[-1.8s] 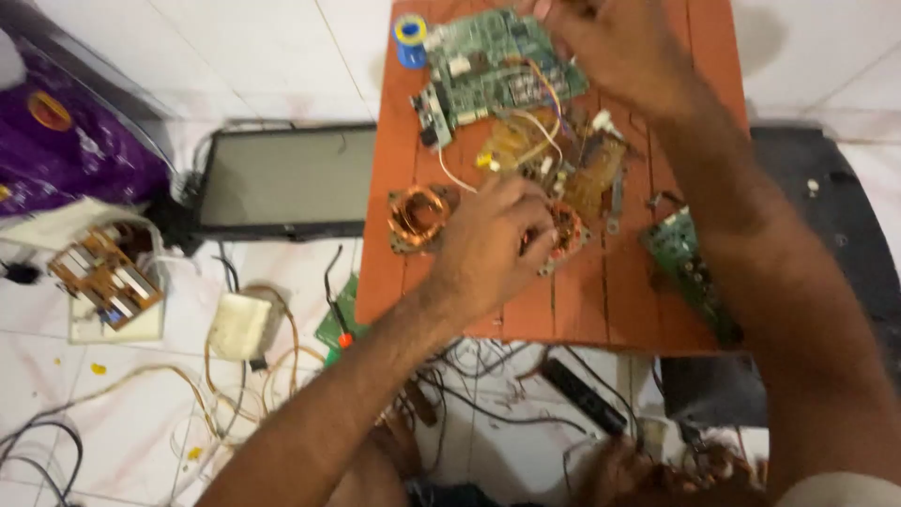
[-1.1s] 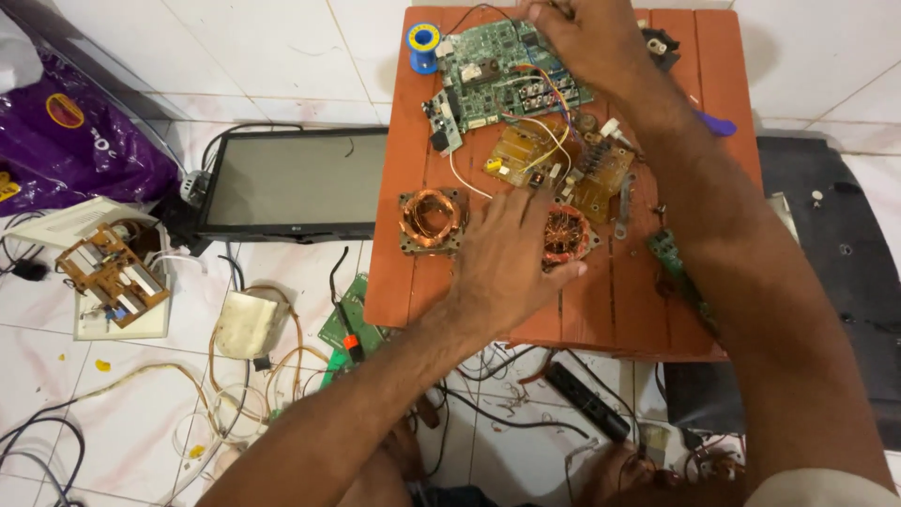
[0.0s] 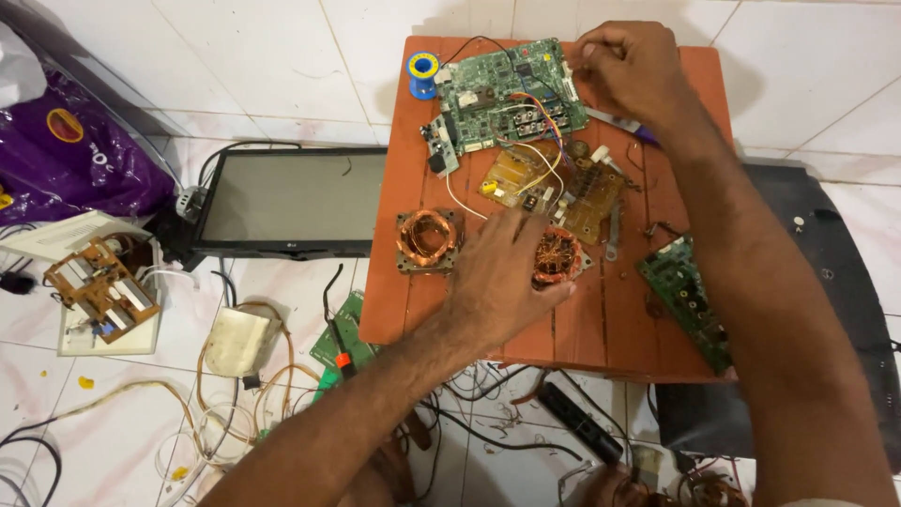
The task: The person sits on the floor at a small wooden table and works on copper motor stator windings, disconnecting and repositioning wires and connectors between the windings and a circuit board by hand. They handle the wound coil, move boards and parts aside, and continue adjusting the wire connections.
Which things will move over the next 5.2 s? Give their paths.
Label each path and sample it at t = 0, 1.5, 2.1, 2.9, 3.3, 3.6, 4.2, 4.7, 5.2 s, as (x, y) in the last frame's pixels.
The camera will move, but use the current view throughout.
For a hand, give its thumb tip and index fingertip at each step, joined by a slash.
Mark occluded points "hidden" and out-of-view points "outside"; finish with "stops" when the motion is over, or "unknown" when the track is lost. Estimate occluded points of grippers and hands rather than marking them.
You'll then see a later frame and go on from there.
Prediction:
copper-wound motor stator with tangled windings: (555, 256) (561, 259) (556, 262) (556, 262) (556, 262) (556, 262) (556, 262) (565, 259) (577, 261)
thin copper wire strand: hidden hidden hidden (553, 207) (556, 203) (551, 212) (565, 236) (560, 207) hidden
left hand: (565, 284)/(544, 219) (552, 242)/(551, 240) (522, 236)/(521, 240) (542, 193)/(546, 195) (546, 209)/(553, 200) (537, 231)/(538, 221) (540, 231)/(535, 233) (543, 258)/(545, 260) (565, 257)/(558, 262)
right hand: (590, 52)/(576, 51) (757, 88)/(723, 61) (751, 83)/(726, 77) (574, 220)/(561, 212) (563, 222)/(558, 223) (565, 212)/(560, 222) (597, 246)/(584, 258) (576, 207)/(570, 219) (522, 211)/(535, 210)

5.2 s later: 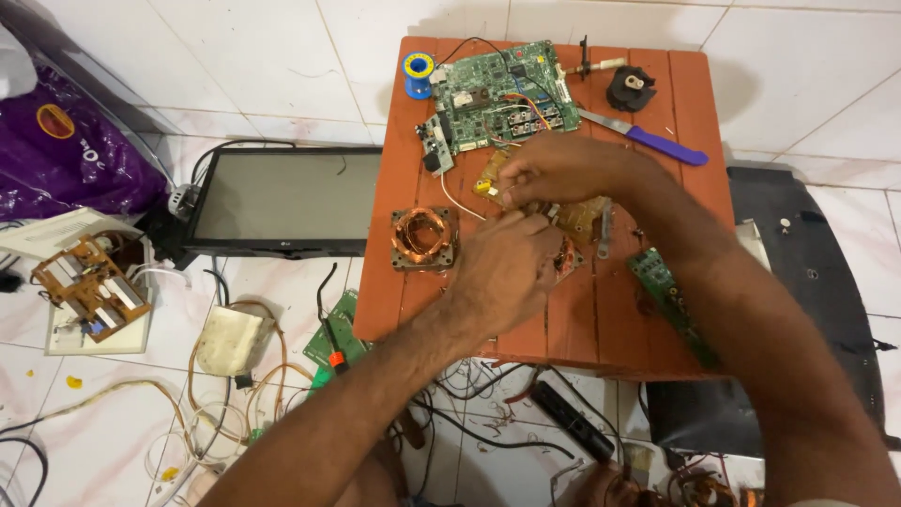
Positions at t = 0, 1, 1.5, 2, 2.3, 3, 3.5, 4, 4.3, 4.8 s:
copper-wound motor stator with tangled windings: (565, 256) (547, 260) stops
left hand: (553, 253)/(546, 258) (511, 223)/(502, 230) (492, 211)/(483, 204) (483, 202)/(477, 201) (476, 198)/(471, 200) (517, 223)/(533, 193) (522, 229)/(511, 221) (534, 230)/(517, 229) (530, 235)/(513, 239) (525, 229)/(502, 226)
right hand: (512, 209)/(524, 208) (513, 207)/(517, 211) (518, 220)/(523, 215) (523, 219)/(523, 224) (523, 199)/(534, 223) (493, 116)/(490, 120) outside outside outside (626, 193)/(610, 180)

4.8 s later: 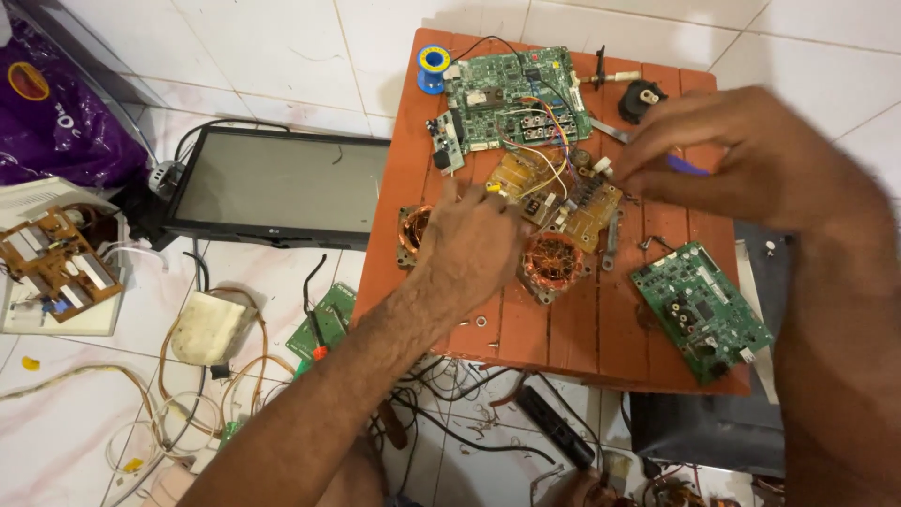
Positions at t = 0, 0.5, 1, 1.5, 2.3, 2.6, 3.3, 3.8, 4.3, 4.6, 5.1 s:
thin copper wire strand: hidden hidden (532, 209) (539, 196) (538, 181) (534, 186) (527, 194) (541, 201) (544, 208) (545, 213) (547, 220)
left hand: (528, 227)/(504, 222) (531, 227)/(517, 221) (530, 224)/(515, 236) (526, 211)/(516, 213) (525, 221)/(514, 221) (515, 197)/(511, 220) (524, 207)/(526, 224) (523, 228)/(521, 234) (527, 214)/(530, 172) (530, 208)/(519, 209) (532, 217)/(523, 232)
right hand: (641, 197)/(626, 183) (562, 211)/(554, 215) (553, 216)/(555, 213) (549, 210)/(541, 185) (540, 175)/(539, 171) (576, 174)/(599, 71) (545, 204)/(535, 191) (564, 201)/(549, 186) (548, 235)/(566, 234) (537, 235)/(562, 230) (569, 212)/(576, 220)

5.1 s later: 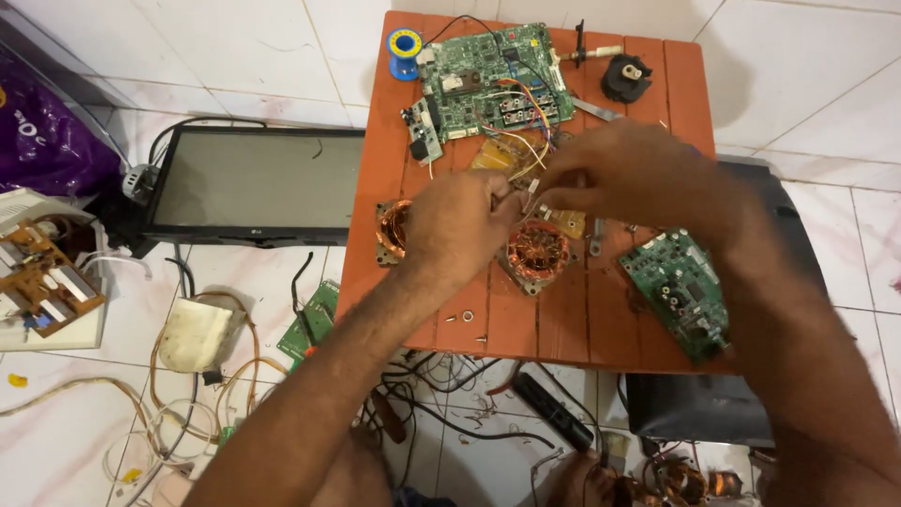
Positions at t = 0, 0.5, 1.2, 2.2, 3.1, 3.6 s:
thin copper wire strand: (528, 206) (554, 205) (552, 217) (542, 215) (550, 232) hidden
left hand: (513, 203)/(505, 219) (516, 200)/(497, 226) (517, 208)/(498, 227) (509, 204)/(493, 218) (520, 222)/(504, 241) (524, 223)/(512, 226)
right hand: (549, 197)/(557, 204) (597, 207)/(588, 203) (590, 225)/(580, 219) (578, 227)/(573, 225) (579, 248)/(579, 243) (585, 249)/(588, 238)

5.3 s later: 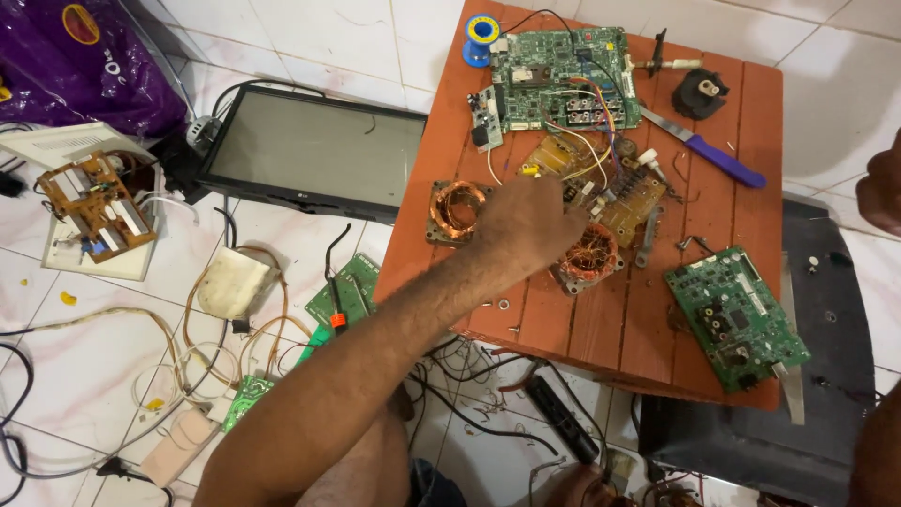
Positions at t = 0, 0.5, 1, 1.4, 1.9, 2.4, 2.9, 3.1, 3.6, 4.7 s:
thin copper wire strand: (802, 194) (780, 213) hidden hidden hidden hidden hidden hidden hidden hidden
left hand: (572, 212)/(552, 224) (565, 215)/(551, 210) (555, 211)/(563, 222) (552, 217)/(560, 227) (555, 217)/(562, 227) (560, 218)/(564, 227) (561, 219)/(562, 222) (576, 221)/(562, 225) (579, 246)/(579, 209) (557, 263)/(548, 261)

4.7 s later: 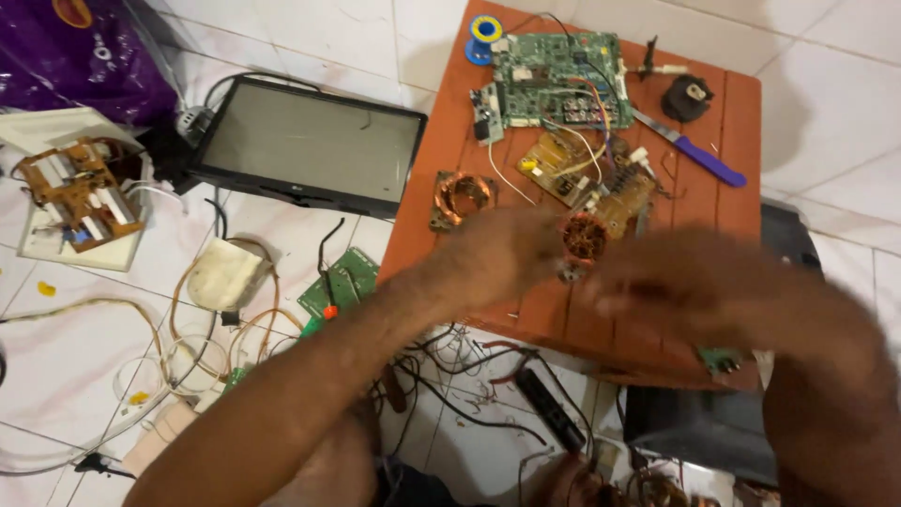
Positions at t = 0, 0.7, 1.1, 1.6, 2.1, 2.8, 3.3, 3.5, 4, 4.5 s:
thin copper wire strand: hidden (608, 206) (602, 224) (609, 210) (566, 215) (568, 212) (560, 217) (559, 217) (560, 207) (566, 202)
left hand: (550, 263)/(540, 261) (536, 242)/(521, 260) (534, 244)/(520, 265) (540, 247)/(528, 267) (545, 244)/(534, 238) (527, 236)/(527, 240) (529, 237)/(532, 234) (536, 235)/(543, 202) (538, 233)/(535, 150) (556, 215)/(573, 138)
right hand: (612, 308)/(606, 315) (668, 215)/(653, 188) (665, 234)/(655, 224) (678, 203)/(670, 190) (611, 206)/(592, 194) (606, 210)/(596, 199) (593, 216)/(575, 203) (590, 220)/(569, 209) (594, 207)/(572, 197) (593, 204)/(564, 196)

